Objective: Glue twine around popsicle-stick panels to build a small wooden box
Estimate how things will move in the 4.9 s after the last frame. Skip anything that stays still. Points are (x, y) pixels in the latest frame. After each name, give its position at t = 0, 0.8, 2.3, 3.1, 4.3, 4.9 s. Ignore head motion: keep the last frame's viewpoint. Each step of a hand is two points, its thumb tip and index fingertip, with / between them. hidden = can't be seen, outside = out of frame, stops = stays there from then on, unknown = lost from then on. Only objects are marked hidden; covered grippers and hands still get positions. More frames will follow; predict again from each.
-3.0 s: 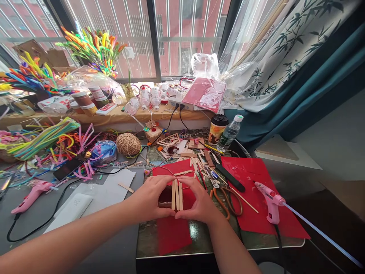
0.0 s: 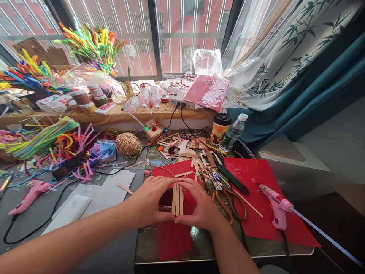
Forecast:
right hand: (174, 226)/(177, 184) (173, 226)/(176, 184) (175, 227)/(177, 183) (174, 227)/(177, 182) (179, 218)/(179, 182) (179, 219)/(179, 182)

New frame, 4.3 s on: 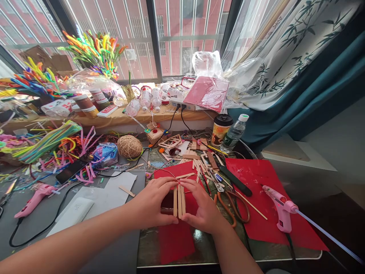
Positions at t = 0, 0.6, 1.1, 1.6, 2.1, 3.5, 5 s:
twine-wrapped popsicle-stick box: (171, 203) (171, 204) (167, 201) (167, 201) (167, 201) (167, 201) (140, 165)
left hand: (177, 223)/(180, 185) (177, 224)/(182, 182) (162, 186)/(168, 172) (141, 172)/(149, 174) (147, 175)/(153, 176) (150, 197)/(159, 176) (127, 162)/(137, 156)
right hand: (180, 221)/(180, 184) (180, 221)/(180, 184) (186, 215)/(180, 188) (185, 217)/(173, 197) (184, 215)/(173, 196) (175, 212)/(163, 199) (178, 190)/(177, 189)

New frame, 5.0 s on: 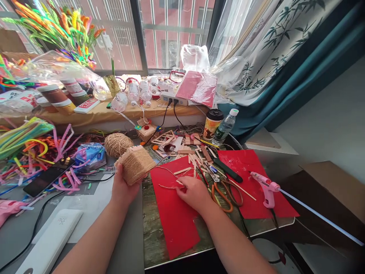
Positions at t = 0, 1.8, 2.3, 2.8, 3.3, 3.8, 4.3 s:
twine-wrapped popsicle-stick box: (136, 164) (172, 193) (173, 192) (171, 193) stops
wooden popsicle stick: hidden hidden hidden hidden (174, 181) (166, 192) (168, 191)
left hand: (122, 162)/(132, 155) (166, 205)/(168, 189) (167, 206)/(168, 190) (157, 191)/(164, 179) (159, 182)/(162, 183) stops
right hand: (179, 186)/(177, 184) (233, 167)/(231, 165) (275, 153)/(277, 145) (250, 169)/(251, 165) (184, 188)/(176, 182) (167, 204)/(156, 196) (170, 205)/(162, 198)

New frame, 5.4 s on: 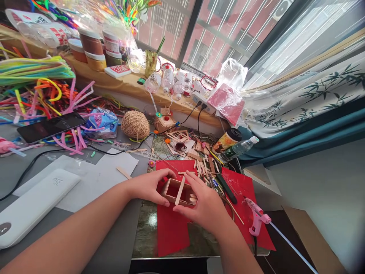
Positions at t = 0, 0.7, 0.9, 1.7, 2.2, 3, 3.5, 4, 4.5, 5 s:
wooden popsicle stick: (180, 190) (178, 186) (178, 187) (186, 189) (191, 193) stops
wooden popsicle stick: hidden hidden hidden hidden hidden hidden hidden (214, 189) (208, 193) (196, 191)
wooden popsicle stick: hidden hidden hidden hidden hidden hidden hidden (212, 198) (210, 200) (198, 200)
left hand: (168, 206)/(176, 181) (169, 203)/(175, 184) (170, 204)/(175, 184) (166, 197)/(174, 182) stops
right hand: (178, 207)/(183, 175) (173, 203)/(173, 181) (180, 200)/(173, 183) (183, 206)/(185, 177) (185, 207)/(193, 183) (187, 210)/(193, 186) (206, 204)/(209, 188) (217, 182)/(211, 180) (207, 188)/(207, 180) (199, 178)/(203, 174)

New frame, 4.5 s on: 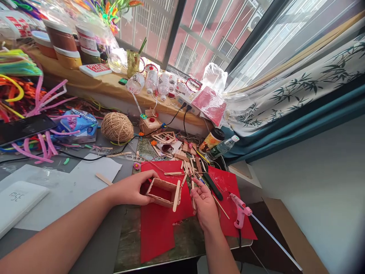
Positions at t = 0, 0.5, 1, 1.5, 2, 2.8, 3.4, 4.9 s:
wooden popsicle stick: (193, 193) (181, 192) (174, 192) (173, 195) (172, 193) (173, 194) (172, 195) (175, 197)
wooden popsicle stick: (195, 199) (184, 201) stops
right hand: (192, 188)/(193, 180) (183, 179)/(188, 175) (175, 174)/(179, 175) (172, 176)/(176, 175) (169, 212)/(173, 176) (169, 217)/(175, 176) (172, 217)/(177, 176) (172, 214)/(175, 178)

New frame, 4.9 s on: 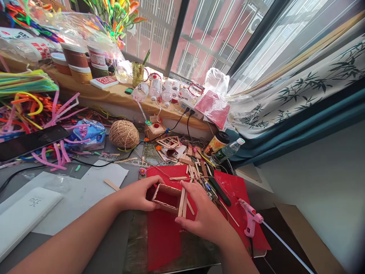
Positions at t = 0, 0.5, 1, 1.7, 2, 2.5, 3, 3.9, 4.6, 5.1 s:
wooden popsicle stick: (190, 207) (190, 207) (190, 207) (190, 207) (191, 208) (195, 209) (197, 210) (198, 204) (178, 202) (178, 201)
right hand: (178, 220)/(180, 183) (178, 223)/(179, 183) (179, 221)/(180, 185) (190, 206)/(191, 183) (197, 221)/(185, 198) (202, 216)/(181, 201) (204, 217)/(186, 200) (199, 224)/(192, 185) (178, 217)/(171, 186) (179, 214)/(174, 177)

